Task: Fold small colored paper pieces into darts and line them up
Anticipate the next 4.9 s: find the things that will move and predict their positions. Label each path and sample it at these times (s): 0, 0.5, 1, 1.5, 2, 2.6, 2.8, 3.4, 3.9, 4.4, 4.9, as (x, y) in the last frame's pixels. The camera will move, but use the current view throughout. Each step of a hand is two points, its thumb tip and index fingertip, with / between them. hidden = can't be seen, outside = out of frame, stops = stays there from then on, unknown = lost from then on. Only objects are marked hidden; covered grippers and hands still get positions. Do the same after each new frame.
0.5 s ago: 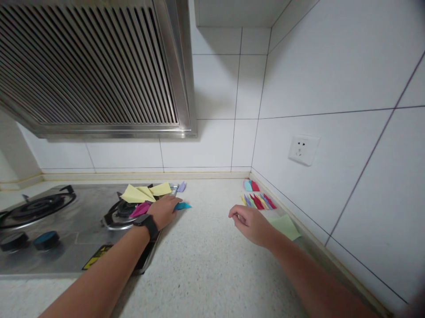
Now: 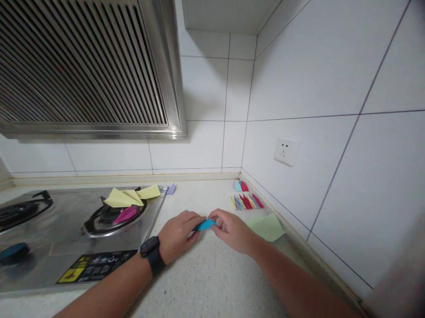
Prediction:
left hand: (198, 230)/(208, 220) (194, 226)/(197, 221) stops

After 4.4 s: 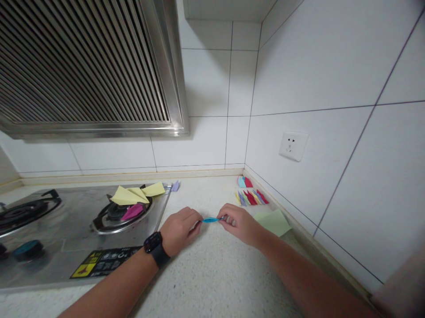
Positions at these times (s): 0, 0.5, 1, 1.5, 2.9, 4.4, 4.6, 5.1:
left hand: (199, 224)/(203, 223) (198, 223)/(203, 222) (196, 221)/(201, 217) (199, 222)/(200, 217) (196, 214)/(199, 212) (201, 223)/(204, 223) (201, 223)/(204, 223) (205, 227)/(212, 223)

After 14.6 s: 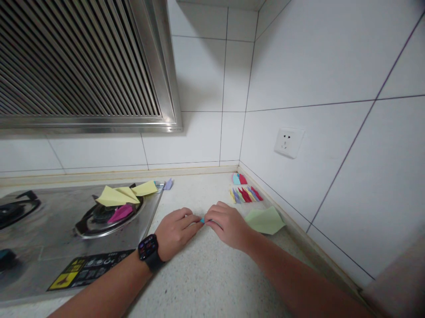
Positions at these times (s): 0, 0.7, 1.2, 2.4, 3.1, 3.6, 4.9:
small blue paper dart: (203, 220) (201, 216) (198, 211) (228, 195) stops
yellow paper airplane: (145, 188) (145, 188) (145, 188) (145, 188) (145, 188) (145, 188) (150, 177)
left hand: (198, 228)/(205, 224) (195, 213)/(199, 211) (191, 210)/(193, 213) (194, 221)/(196, 225) (194, 224)/(196, 228) (193, 225)/(197, 227) (151, 172)/(148, 173)
right hand: (207, 222)/(206, 224) (215, 219)/(213, 218) (216, 216)/(212, 216) (224, 210)/(229, 205) (225, 210)/(231, 207) (213, 223)/(208, 219) (205, 242)/(206, 239)

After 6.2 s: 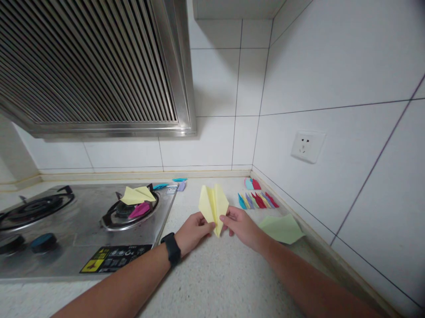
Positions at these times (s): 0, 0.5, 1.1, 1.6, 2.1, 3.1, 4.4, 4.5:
yellow paper airplane: (214, 207) (213, 203) (213, 201) (210, 200) (210, 200) (210, 198) (212, 209) (215, 212)
left hand: (217, 224)/(219, 224) (214, 219)/(216, 217) (211, 215)/(213, 215) (212, 216)/(213, 216) (214, 219)/(216, 218) (215, 222)/(215, 223) (219, 226)/(222, 230) (221, 233)/(223, 236)
right hand: (220, 217)/(220, 220) (222, 213)/(222, 217) (223, 211)/(223, 216) (222, 214)/(222, 222) (217, 225)/(219, 226) (219, 219)/(220, 223) (226, 211)/(225, 209) (226, 212)/(224, 212)

